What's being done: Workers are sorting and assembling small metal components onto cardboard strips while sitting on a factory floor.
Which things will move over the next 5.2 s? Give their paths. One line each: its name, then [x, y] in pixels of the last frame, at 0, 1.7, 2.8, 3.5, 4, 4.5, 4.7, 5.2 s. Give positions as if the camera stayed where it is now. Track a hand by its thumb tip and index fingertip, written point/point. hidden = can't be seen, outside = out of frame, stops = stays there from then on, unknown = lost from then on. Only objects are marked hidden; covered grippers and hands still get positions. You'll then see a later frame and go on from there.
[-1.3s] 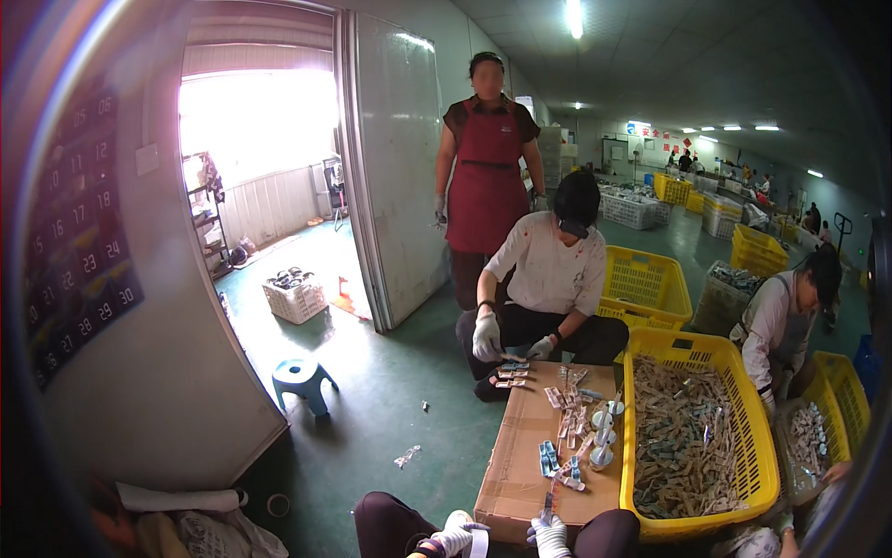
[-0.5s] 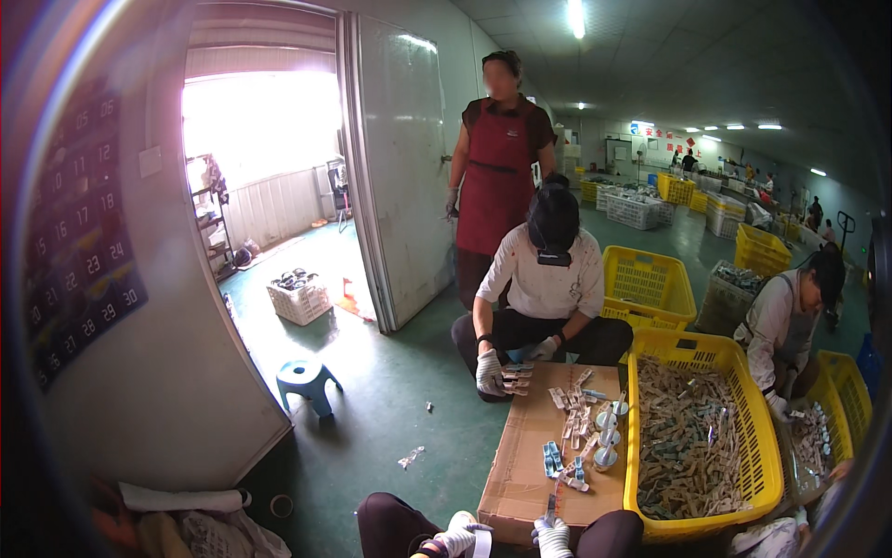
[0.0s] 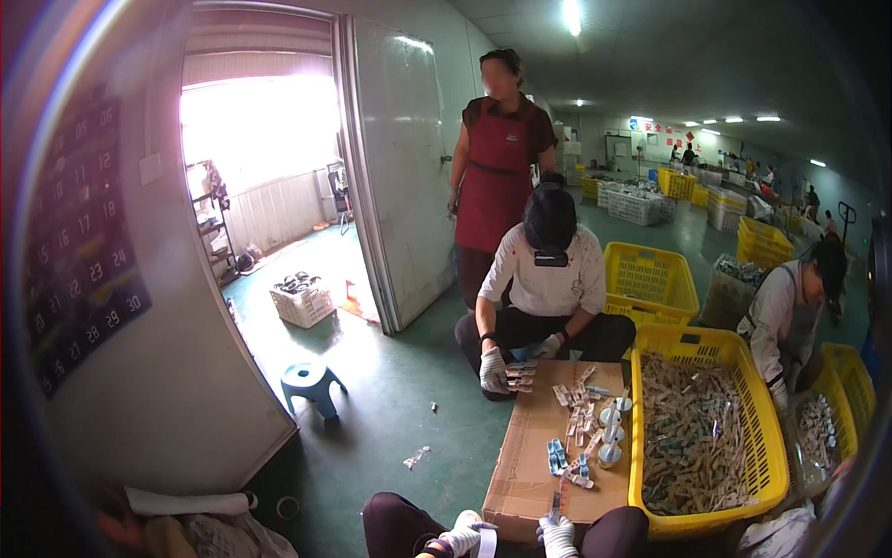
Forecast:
left hand: [486, 533]/[484, 529] [493, 546]/[496, 532] [488, 539]/[490, 526] [481, 543]/[498, 530] stops

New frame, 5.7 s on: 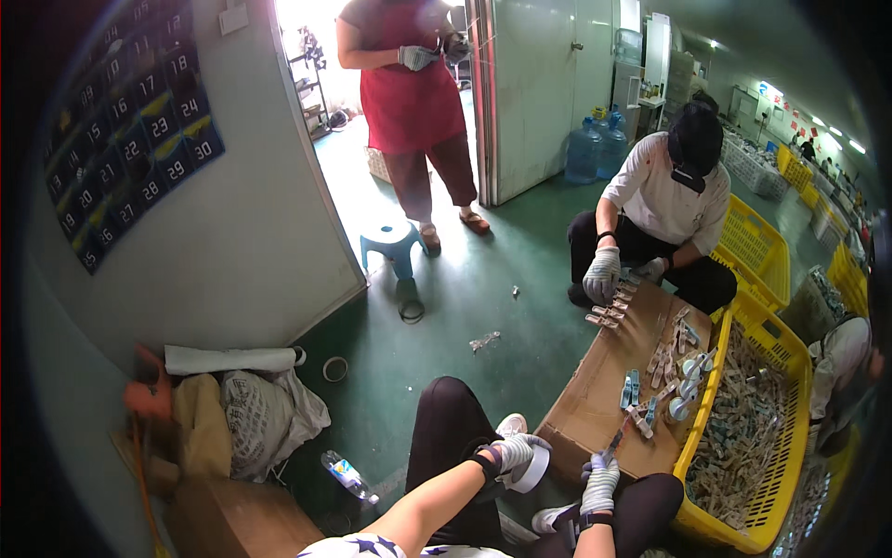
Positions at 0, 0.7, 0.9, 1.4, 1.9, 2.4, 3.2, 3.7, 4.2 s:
left hand: [534, 445]/[548, 440] [530, 455]/[545, 451] [529, 461]/[550, 455] [531, 465]/[553, 458] [526, 461]/[547, 456] [523, 468]/[542, 453] [533, 462]/[540, 449] [526, 463]/[546, 456] [524, 475]/[545, 454]

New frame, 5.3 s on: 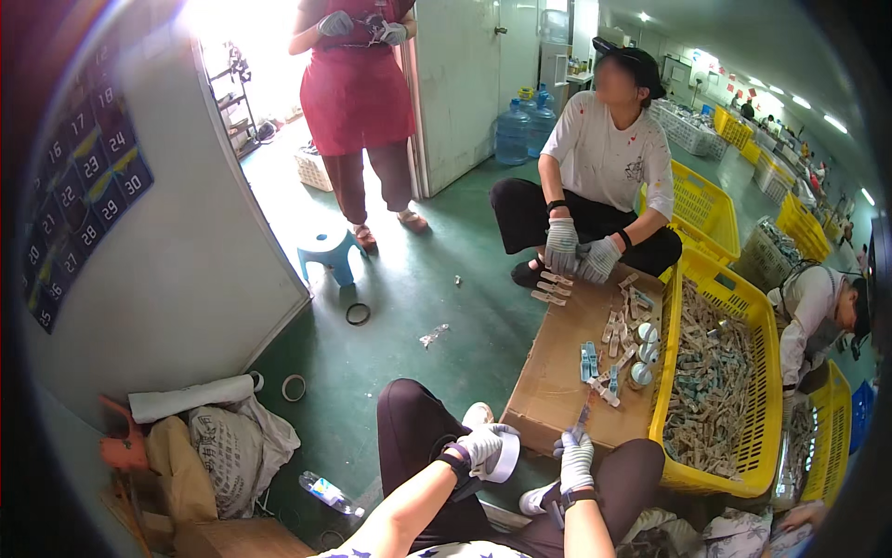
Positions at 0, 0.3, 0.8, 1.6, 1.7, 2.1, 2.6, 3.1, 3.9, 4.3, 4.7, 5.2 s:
small metal knife: [581, 421] [581, 424] [581, 422] [576, 424] [575, 423] [582, 424] [586, 425] [589, 424] [531, 420] [528, 423] [525, 423] hidden
right hand: [567, 435]/[569, 432] [569, 436]/[571, 434] [567, 435]/[568, 434] [566, 434]/[566, 432] [566, 433]/[566, 432] [571, 436]/[570, 435] [577, 433]/[569, 439] [580, 431]/[570, 437] [545, 428]/[548, 428] [538, 429]/[542, 426] stops

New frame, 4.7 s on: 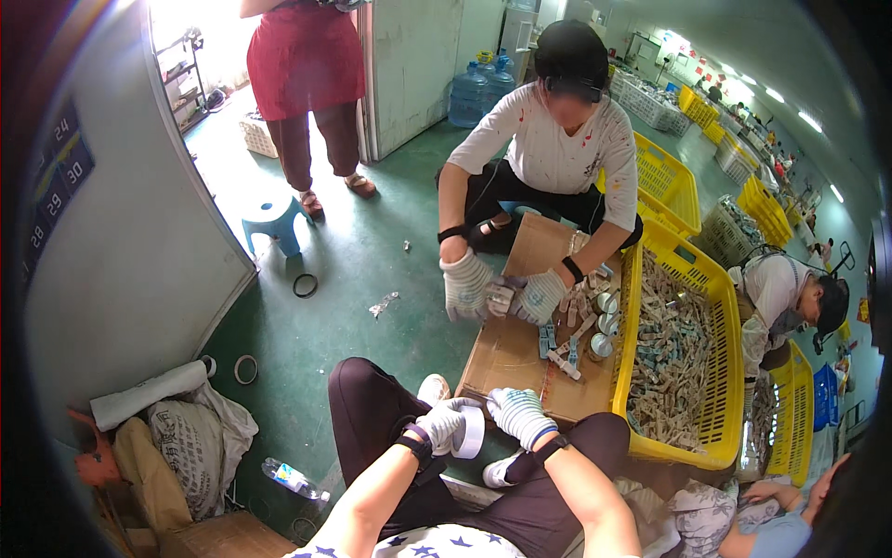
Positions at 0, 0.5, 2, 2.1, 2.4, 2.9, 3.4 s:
roll of clear tape: [468, 431] [469, 433] [525, 324] [529, 324] [535, 342] [585, 330] [585, 327]
small metal knife: [482, 398] hidden [560, 383] stops
left hand: [468, 426]/[482, 407] [465, 430]/[481, 412] [541, 299]/[537, 267] [545, 297]/[539, 263] [532, 235]/[520, 222] [537, 241]/[510, 223] [531, 237]/[510, 215]
right hand: [492, 405]/[498, 403] [490, 404]/[495, 404] [524, 342]/[506, 337] [527, 340]/[509, 334] [540, 376]/[524, 345] [586, 360]/[571, 333] [588, 357]/[565, 329]

